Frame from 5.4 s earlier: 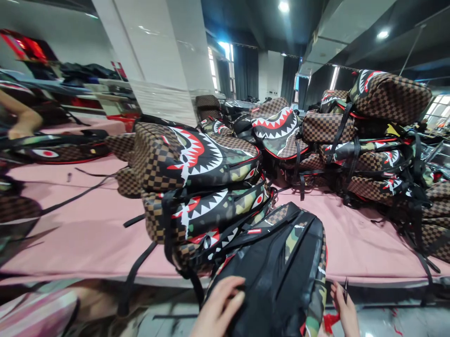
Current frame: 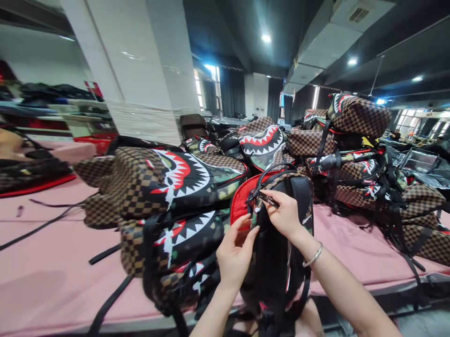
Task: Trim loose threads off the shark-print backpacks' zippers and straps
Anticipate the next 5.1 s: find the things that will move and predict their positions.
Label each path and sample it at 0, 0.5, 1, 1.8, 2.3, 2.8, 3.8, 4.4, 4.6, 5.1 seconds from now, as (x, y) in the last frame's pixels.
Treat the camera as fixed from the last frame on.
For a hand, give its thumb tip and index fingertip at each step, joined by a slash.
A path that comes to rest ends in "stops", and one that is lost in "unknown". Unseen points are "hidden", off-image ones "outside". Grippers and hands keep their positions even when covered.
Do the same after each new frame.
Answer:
shark-print checkered backpack: (274, 243) (271, 244) (275, 245) (273, 246) (277, 245) (280, 243) (281, 244) (276, 238) (283, 246) (304, 245)
black thread snips with red tag: (269, 199) (259, 198) (259, 197) (257, 194) (275, 197) (257, 223) (257, 222) (293, 239) (287, 239) (346, 238)
left hand: (257, 229)/(251, 219) (246, 217)/(248, 219) (255, 222)/(251, 208) (249, 215)/(250, 214) (243, 216)/(245, 215) (238, 220)/(239, 221) (242, 220)/(244, 223) unknown
right hand: (269, 204)/(258, 194) (262, 203)/(251, 196) (262, 201)/(252, 195) (258, 198)/(250, 194) (271, 202)/(272, 194) (264, 227)/(262, 223) (264, 226)/(260, 223) (283, 247)/(288, 235) (281, 245)/(292, 234) (335, 235)/(338, 233)

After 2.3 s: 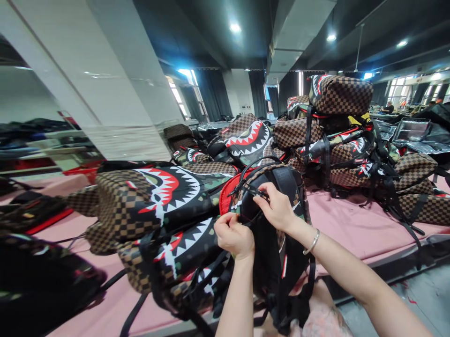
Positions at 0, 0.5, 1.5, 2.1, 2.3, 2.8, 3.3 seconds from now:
shark-print checkered backpack: (269, 239) (272, 237) (273, 237) (265, 233) (275, 239) (296, 234) (296, 230)
black thread snips with red tag: (259, 194) (245, 222) (245, 221) (281, 231) (279, 232) (337, 219) (338, 210)
right hand: (254, 199)/(255, 192) (253, 225)/(250, 221) (252, 224)/(249, 221) (272, 241)/(276, 228) (273, 239)/(282, 226) (327, 219)/(330, 216) (336, 214)/(334, 207)

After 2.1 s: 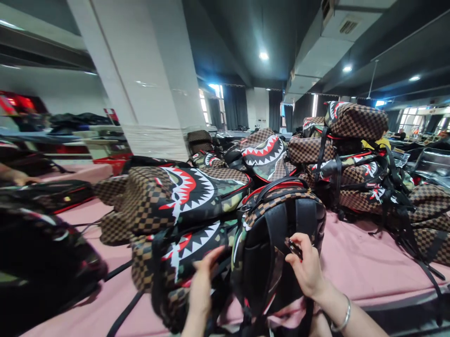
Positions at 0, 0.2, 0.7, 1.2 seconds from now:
shark-print checkered backpack: (278, 248) (285, 256) (307, 254) (309, 249)
black thread snips with red tag: (294, 248) (290, 249) (350, 244) (352, 234)
right hand: (284, 257)/(289, 244) (283, 255)/(294, 243) (339, 242)/(342, 239) (350, 238)/(348, 231)

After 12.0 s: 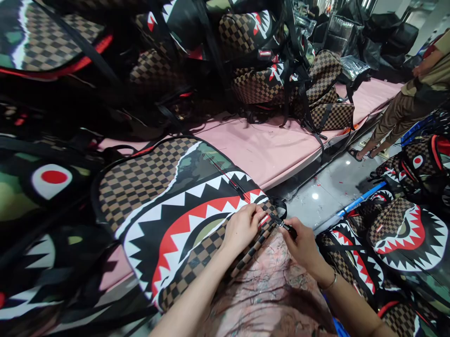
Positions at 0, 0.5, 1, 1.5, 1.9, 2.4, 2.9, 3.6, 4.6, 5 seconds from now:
shark-print checkered backpack: (184, 215) (183, 216) (179, 217) (176, 219) (174, 219) (177, 220) (177, 221) (175, 224) (169, 228) (167, 228)
black thread snips with red tag: (287, 228) (289, 225) (287, 225) (285, 225) (294, 216) (284, 208) (282, 208) (267, 219) (272, 244) (268, 246)
left hand: (261, 212)/(261, 218) (269, 210)/(267, 217) (274, 202)/(276, 205) (270, 212)/(269, 216) (250, 204)/(253, 200) (247, 232)/(246, 239) (245, 232)/(246, 239) (243, 231)/(245, 241) (238, 232)/(244, 238) (238, 232)/(244, 236)

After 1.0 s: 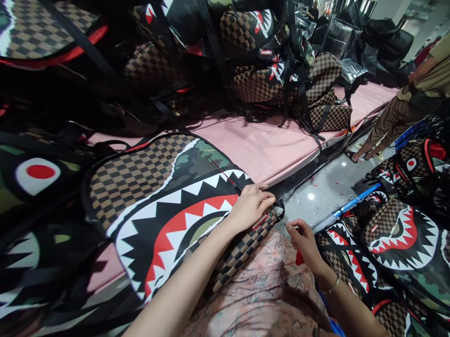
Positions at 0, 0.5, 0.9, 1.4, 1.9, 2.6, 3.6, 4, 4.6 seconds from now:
shark-print checkered backpack: (177, 215) (173, 217) (171, 217) (174, 218) (175, 219) (171, 222) (165, 226) stops
black thread snips with red tag: (285, 224) (283, 224) (292, 216) (283, 207) (281, 207) (266, 218) (270, 243) (267, 245) (285, 205)
left hand: (273, 201)/(275, 204) (268, 211)/(268, 215) (249, 203)/(252, 199) (245, 230)/(245, 237) (243, 230)/(244, 238) (242, 230)/(243, 240) (236, 231)/(242, 237) (236, 230)/(242, 235) (245, 259)/(250, 240)

